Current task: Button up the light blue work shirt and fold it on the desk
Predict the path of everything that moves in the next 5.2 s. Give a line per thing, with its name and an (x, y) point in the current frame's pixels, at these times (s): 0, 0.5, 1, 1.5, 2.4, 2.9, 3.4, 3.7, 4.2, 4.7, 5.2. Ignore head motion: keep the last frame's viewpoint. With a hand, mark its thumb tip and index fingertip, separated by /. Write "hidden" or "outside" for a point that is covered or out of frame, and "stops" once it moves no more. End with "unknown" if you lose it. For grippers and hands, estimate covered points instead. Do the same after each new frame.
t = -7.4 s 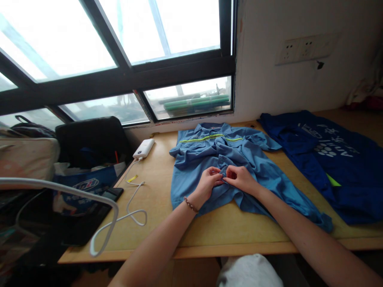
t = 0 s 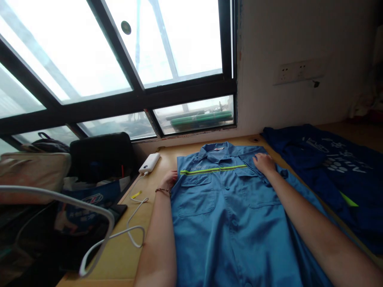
light blue work shirt: (230, 211) (233, 212) (230, 211) (231, 211) (232, 212) (232, 211) (232, 211) (230, 210) (231, 208) (229, 191) (247, 213)
left hand: (180, 170)/(183, 172) (197, 165)/(198, 165) unknown
right hand: (254, 157)/(255, 156) (254, 157)/(255, 156) (254, 158)/(255, 156) (254, 158)/(255, 156) (254, 158)/(255, 157) (254, 158)/(254, 156) (253, 158)/(253, 156) (247, 161)/(247, 155) (262, 153)/(267, 152) (261, 115)/(263, 114) (309, 194)/(299, 170)

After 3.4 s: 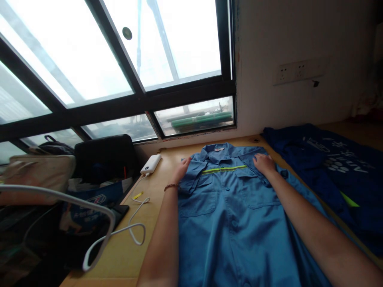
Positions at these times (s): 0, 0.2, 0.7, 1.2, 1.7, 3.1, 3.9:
light blue work shirt: (232, 211) (231, 211) (231, 209) (229, 192) (246, 214) (248, 233) (251, 234)
left hand: (190, 159)/(193, 159) (201, 171)/(197, 164) (186, 168)/(181, 169) (185, 136)/(182, 134) (183, 194)/(182, 180) outside/(226, 269) (237, 239)/(244, 228)
right hand: (253, 158)/(254, 157) (247, 161)/(247, 155) (263, 153)/(267, 153) (261, 115)/(263, 114) (308, 194)/(298, 171) (336, 286)/(320, 280) outside/(240, 279)

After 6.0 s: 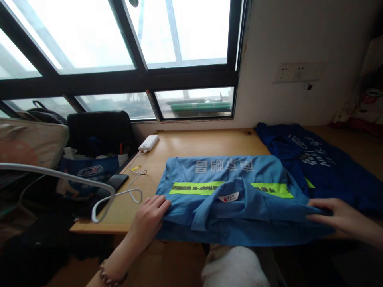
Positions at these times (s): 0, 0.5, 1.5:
left hand: (161, 211)/(171, 208) (189, 252)/(215, 250) (221, 223)/(221, 198)
right hand: (305, 216)/(306, 220) (292, 264)/(269, 237) (242, 226)/(236, 202)

